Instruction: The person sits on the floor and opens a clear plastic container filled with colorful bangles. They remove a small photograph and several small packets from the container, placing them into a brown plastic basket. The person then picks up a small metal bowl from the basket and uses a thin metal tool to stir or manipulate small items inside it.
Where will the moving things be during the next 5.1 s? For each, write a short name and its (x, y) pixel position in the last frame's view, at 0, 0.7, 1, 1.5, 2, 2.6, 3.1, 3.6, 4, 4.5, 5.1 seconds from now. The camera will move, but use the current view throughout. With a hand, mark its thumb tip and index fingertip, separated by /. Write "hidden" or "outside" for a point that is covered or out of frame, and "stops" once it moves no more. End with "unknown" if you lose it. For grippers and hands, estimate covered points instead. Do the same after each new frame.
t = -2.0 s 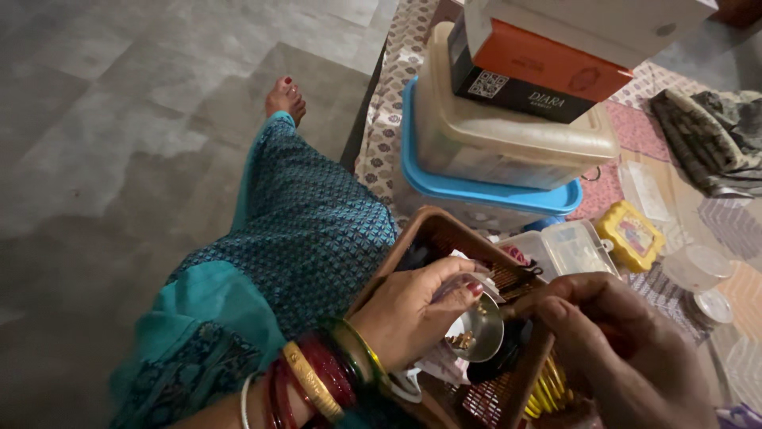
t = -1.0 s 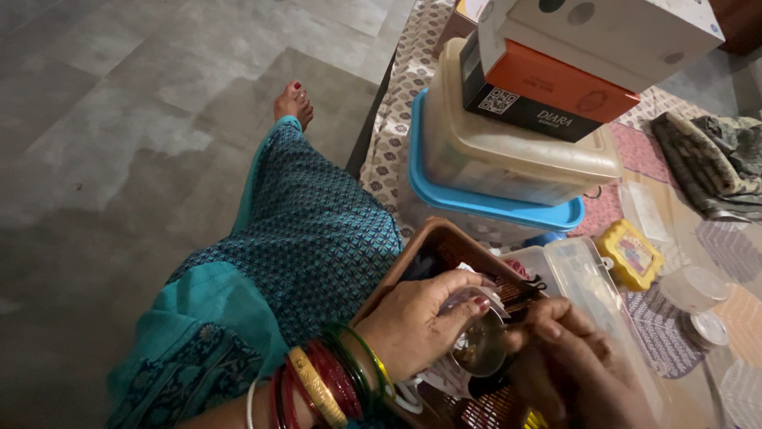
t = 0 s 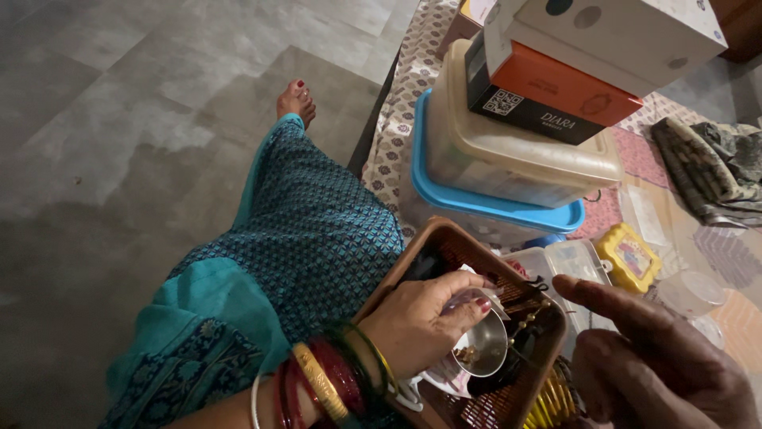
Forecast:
thin gold chain: (525, 322) (541, 292) (553, 293) (564, 312) (569, 310) (511, 366) (530, 304) (543, 344) (546, 316) (556, 316) (563, 328)
right hand: (599, 351)/(585, 292) (640, 372)/(637, 281) (682, 378)/(664, 275) (752, 348)/(707, 273) outside/(713, 263) (552, 354)/(535, 296) (590, 324)/(572, 283) (619, 313)/(601, 264) (632, 315)/(606, 270) (670, 270)/(654, 228) (687, 253)/(655, 237)

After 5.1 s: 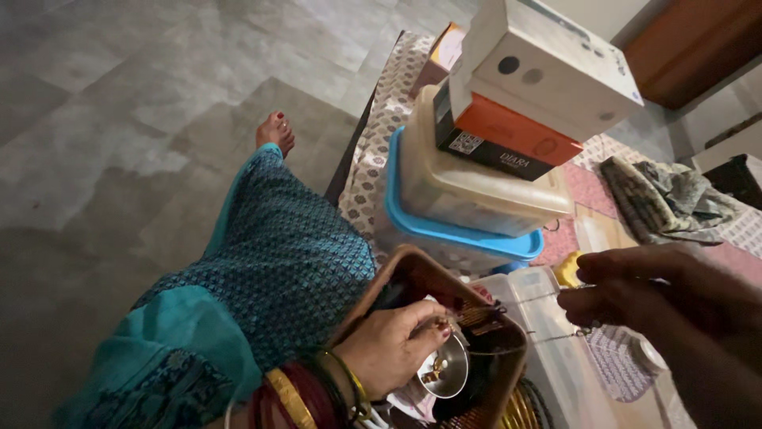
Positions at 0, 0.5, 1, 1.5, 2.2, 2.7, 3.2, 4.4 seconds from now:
thin gold chain: (524, 344) (511, 363) (507, 343) (507, 355) (500, 357) (511, 325) (541, 331) (542, 347)
small round red case: hidden (667, 318) (672, 338) (643, 348) (612, 350) (667, 351) (748, 334) hidden
right hand: (620, 277)/(596, 264) (614, 297)/(584, 275) (616, 336)/(592, 259) (588, 340)/(582, 265) (567, 340)/(566, 293) (615, 332)/(600, 289) (696, 324)/(687, 303) (688, 336)/(677, 309)

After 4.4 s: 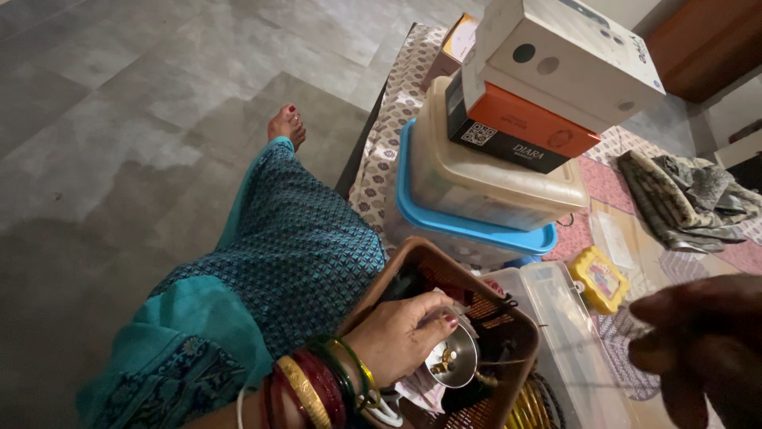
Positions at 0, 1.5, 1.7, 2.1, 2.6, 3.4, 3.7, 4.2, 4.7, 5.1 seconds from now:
small steel bowl: (451, 355) (453, 362) (453, 361) (453, 359) (446, 364) (450, 356) (450, 356) (449, 354) (450, 350) (450, 328)
bunch of folded banknotes: (423, 387) (423, 392) (423, 391) (422, 390) (419, 395) (421, 390) (421, 390) (420, 388) (422, 386) (433, 367)
thin gold chain: (554, 347) (451, 351) (452, 351) (488, 321) hidden hidden hidden hidden hidden hidden
small round red case: hidden (523, 353) (507, 355) (556, 328) (494, 377) hidden hidden hidden (510, 349) (605, 348)
gold earring: hidden hidden hidden (446, 356) (466, 354) (494, 351) (495, 352) (469, 350) (441, 348) (443, 328)
left hand: (453, 322)/(456, 313) (450, 324)/(454, 319) (450, 323)/(456, 317) (454, 322)/(457, 317) (453, 328)/(457, 315) (449, 322)/(454, 309) (448, 321)/(453, 310) (449, 321)/(453, 314) (444, 320)/(457, 313) (444, 292)/(455, 290)
right hand: (707, 337)/(696, 309) (513, 349)/(493, 335) (503, 362)/(477, 340) (533, 331)/(522, 316) (464, 373)/(465, 347) (511, 353)/(495, 342) (510, 353)/(495, 336) (509, 346)/(496, 329) (564, 313)/(509, 292) (619, 327)/(608, 292)

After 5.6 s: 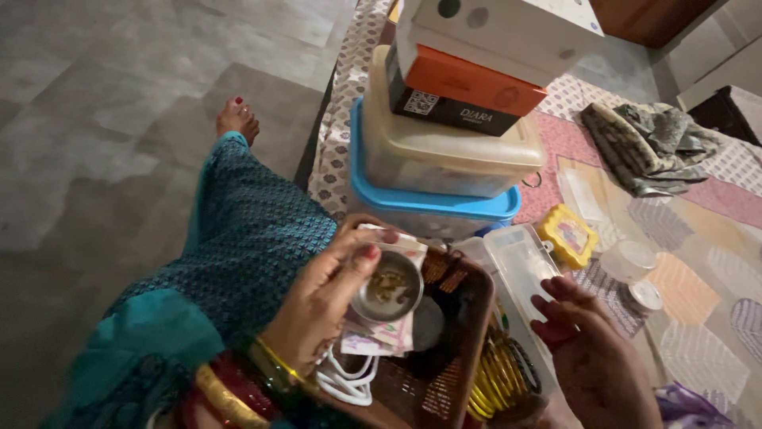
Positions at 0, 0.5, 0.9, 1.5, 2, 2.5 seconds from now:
small steel bowl: (386, 286) (378, 282) (380, 283) (381, 284) (379, 273) (362, 253)
bunch of folded banknotes: (379, 327) (371, 327) (372, 327) (373, 329) (376, 320) (377, 297)
small round red case: (556, 332) (511, 335) (488, 365) hidden hidden hidden
gold earring: (383, 286) (369, 283) (372, 283) (372, 285) (371, 277) (360, 253)
left hand: (373, 252)/(398, 250) (364, 248)/(390, 246) (366, 250)/(392, 243) (368, 250)/(393, 248) (363, 242)/(389, 238) (348, 225)/(371, 212)
right hand: (576, 308)/(560, 283) (507, 345)/(495, 321) (476, 377)/(467, 347) (467, 357)/(466, 336) (503, 322)/(498, 303) (385, 380)/(357, 349)

